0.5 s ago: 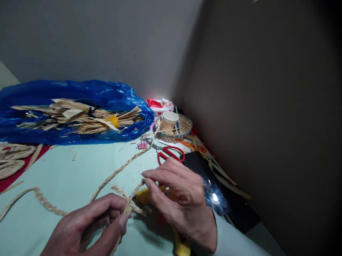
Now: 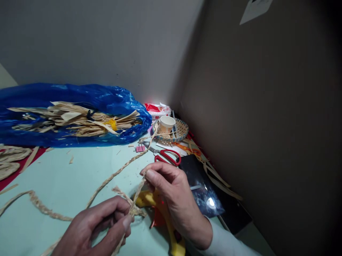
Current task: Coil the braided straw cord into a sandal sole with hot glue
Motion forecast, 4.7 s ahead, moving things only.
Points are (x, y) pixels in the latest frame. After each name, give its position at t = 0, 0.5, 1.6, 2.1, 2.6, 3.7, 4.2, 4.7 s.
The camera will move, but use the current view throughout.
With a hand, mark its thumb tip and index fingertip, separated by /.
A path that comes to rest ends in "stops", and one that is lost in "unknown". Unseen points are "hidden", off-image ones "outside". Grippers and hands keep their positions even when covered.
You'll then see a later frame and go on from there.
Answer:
braided straw cord: (134, 203) (126, 208) (120, 222) (115, 224) (119, 218) (118, 216) (120, 219) (124, 216)
right hand: (144, 171)/(140, 177) (131, 190)/(121, 195) (130, 205)/(123, 213) (127, 230)/(113, 223) (132, 221)/(119, 210) (125, 199)/(121, 186) (124, 205)/(122, 209) (125, 198)/(125, 208)

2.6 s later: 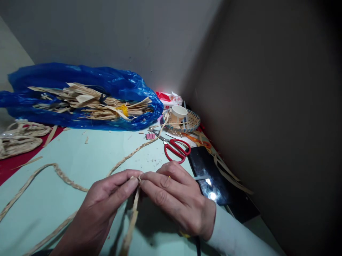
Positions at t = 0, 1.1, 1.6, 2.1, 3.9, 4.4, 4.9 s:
braided straw cord: (137, 193) (134, 192) (137, 194) (141, 192) (138, 181) (140, 182) (134, 182)
left hand: (144, 178)/(150, 178) (137, 176)/(139, 168) (140, 179)/(136, 164) unknown
right hand: (151, 197)/(137, 186) (142, 178)/(137, 167) (142, 182)/(139, 186) (142, 177)/(142, 186) (147, 185)/(146, 190) (147, 186)/(148, 197) (142, 188)/(137, 191)

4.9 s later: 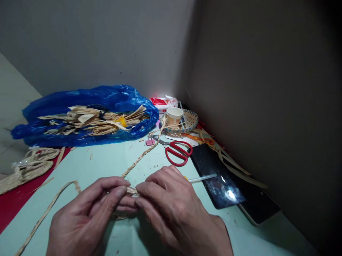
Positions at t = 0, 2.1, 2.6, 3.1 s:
braided straw cord: (132, 191) (103, 202) (106, 192) (93, 201)
right hand: (138, 197)/(136, 200) (120, 237)/(112, 226) (140, 205)/(136, 203) (146, 214)/(134, 226)

